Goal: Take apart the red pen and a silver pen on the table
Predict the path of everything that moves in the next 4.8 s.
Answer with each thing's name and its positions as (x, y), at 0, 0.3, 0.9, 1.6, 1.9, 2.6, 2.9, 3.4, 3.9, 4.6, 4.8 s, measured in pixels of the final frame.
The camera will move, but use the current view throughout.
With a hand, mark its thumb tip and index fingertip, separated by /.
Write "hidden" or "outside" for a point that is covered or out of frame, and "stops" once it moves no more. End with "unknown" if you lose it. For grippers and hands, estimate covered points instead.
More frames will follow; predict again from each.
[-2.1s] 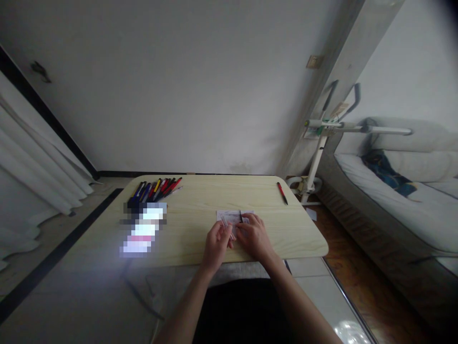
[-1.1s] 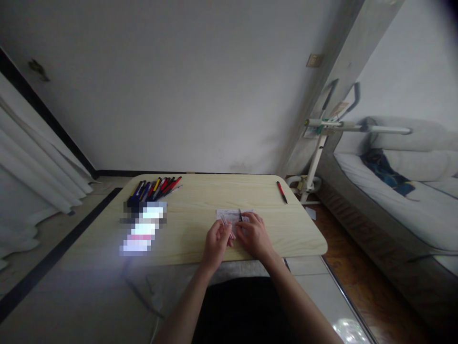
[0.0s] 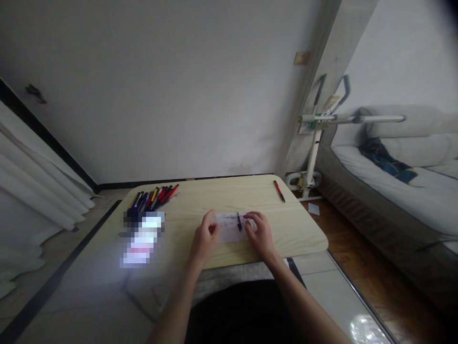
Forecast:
left hand: (219, 226)/(214, 211) (224, 225)/(223, 210) (218, 228)/(219, 216) (219, 232)/(217, 222) (222, 235)/(219, 221) (219, 234)/(219, 220) (219, 237)/(219, 222) (215, 234)/(216, 226) (215, 234)/(214, 234) (227, 230)/(228, 229) (226, 231)/(227, 225)
right hand: (249, 224)/(244, 219) (256, 224)/(252, 218) (256, 226)/(251, 220) (255, 226)/(253, 225) (256, 227)/(252, 224) (256, 227)/(253, 224) (256, 227)/(253, 224) (257, 227)/(253, 224) (257, 227)/(253, 223) (230, 237)/(227, 223) (231, 240)/(226, 223)

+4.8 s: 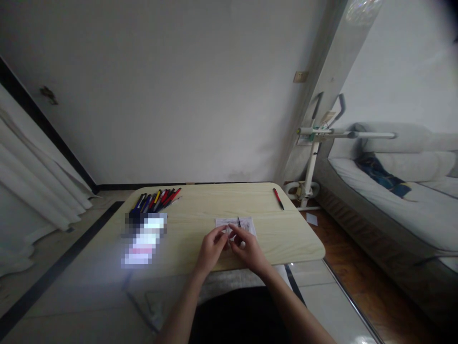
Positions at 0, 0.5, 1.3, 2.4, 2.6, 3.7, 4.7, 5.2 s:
clear silver pen barrel: (228, 232) (228, 233) (227, 235) (226, 236) (226, 237) (224, 249) (217, 240) (214, 231)
left hand: (228, 234)/(229, 228) (229, 236)/(230, 229) (227, 237)/(227, 233) (226, 238)/(227, 233) (228, 240)/(230, 234) (227, 239)/(230, 233) (217, 233)/(218, 225) (214, 231)/(214, 224)
right hand: (233, 243)/(228, 226) (233, 245)/(228, 225) (231, 244)/(229, 235) (231, 246)/(227, 242) (232, 247)/(229, 244) (229, 249)/(231, 236) (236, 239)/(233, 231) (226, 228)/(224, 224)

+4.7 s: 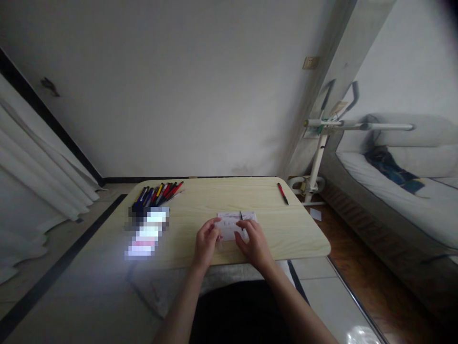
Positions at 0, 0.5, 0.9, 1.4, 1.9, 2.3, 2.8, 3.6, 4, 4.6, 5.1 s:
short thin black pen part: hidden hidden (241, 227) (241, 227) (240, 227) (240, 227) (238, 227) (236, 226) (238, 221) (255, 224) (255, 226)
clear silver pen barrel: (218, 234) (216, 226) (215, 226) (216, 225) (215, 224) (216, 225) (215, 225) (216, 225) (216, 222) hidden hidden
left hand: (218, 227)/(219, 220) (215, 225)/(216, 219) (217, 226)/(217, 219) (218, 227)/(219, 219) (219, 227)/(219, 219) (219, 227)/(219, 219) (219, 227)/(219, 219) (219, 227)/(220, 218) (219, 225)/(216, 217) (223, 221)/(225, 214) (228, 219)/(228, 217)
right hand: (237, 234)/(235, 225) (227, 222)/(225, 219) (244, 214)/(243, 213) (243, 224)/(240, 224) (244, 225)/(238, 224) (246, 223)/(240, 223) (242, 224)/(236, 223) (240, 226)/(237, 226) (242, 223)/(239, 223) (259, 228)/(257, 226) (260, 229)/(257, 228)

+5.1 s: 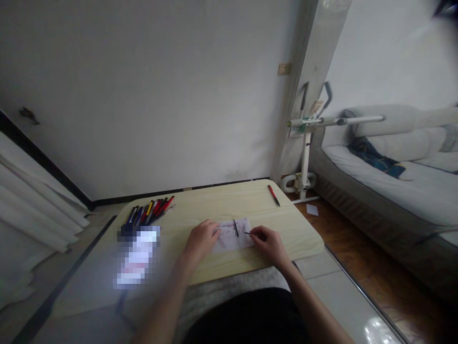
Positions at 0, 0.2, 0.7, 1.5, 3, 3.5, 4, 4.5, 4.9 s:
short thin black pen part: (248, 233) (248, 233) (249, 233) (249, 233) (235, 238) (233, 243) stops
left hand: (220, 231)/(221, 228) (220, 233)/(221, 229) (216, 232)/(219, 232) (220, 233)/(221, 235) (227, 244)/(227, 240) (228, 247)/(227, 240) (226, 245)/(227, 242) stops
right hand: (253, 236)/(251, 235) (253, 236)/(251, 236) (254, 236)/(250, 236) (254, 236)/(250, 236) (240, 239)/(238, 235) (237, 245)/(235, 243) (234, 249)/(230, 246) stops

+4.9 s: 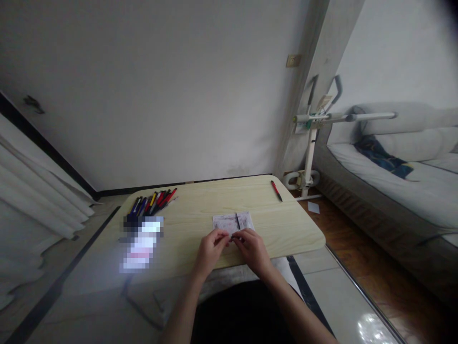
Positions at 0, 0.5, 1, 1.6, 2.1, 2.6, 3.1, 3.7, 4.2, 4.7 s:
short thin black pen part: (233, 238) (232, 237) (232, 236) (232, 237) (233, 236) (233, 232) (235, 232) (236, 231) (239, 230) (235, 233)
left hand: (230, 237)/(231, 236) (228, 237)/(230, 231) (227, 236)/(230, 231) (228, 236)/(230, 232) (229, 236)/(233, 234) (215, 228)/(220, 220) (217, 233)/(221, 232) (210, 225)/(211, 220) (220, 227)/(220, 225) (211, 226)/(212, 230)
right hand: (235, 239)/(231, 238) (235, 240)/(232, 238) (236, 239)/(232, 238) (236, 240)/(232, 238) (236, 239)/(232, 238) (237, 237)/(235, 236) (239, 236)/(236, 234) (241, 236)/(237, 233) (244, 233)/(243, 231) (241, 237)/(238, 234)

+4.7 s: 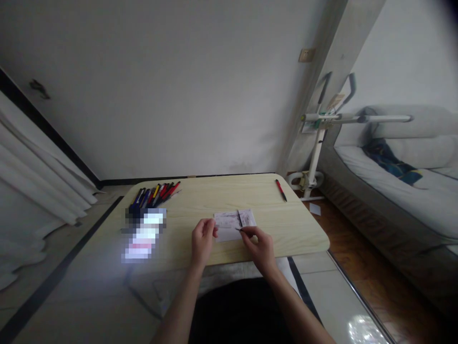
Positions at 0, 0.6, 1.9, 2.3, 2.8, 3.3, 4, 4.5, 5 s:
dark pointed pen section: (239, 219) (239, 219) (239, 219) (239, 219) (239, 219) (243, 217) (248, 213) (260, 211) (259, 210)
left hand: (215, 221)/(216, 225) (217, 222)/(218, 227) (203, 220)/(205, 224) (206, 223)/(207, 226) (205, 222)/(207, 226) (205, 222)/(207, 226) (203, 220)/(205, 224) (210, 210)/(210, 214) (208, 213)/(208, 217)
right hand: (244, 234)/(242, 231) (244, 234)/(241, 232) (249, 223)/(249, 225) (244, 224)/(247, 226) (241, 223)/(244, 222) unknown

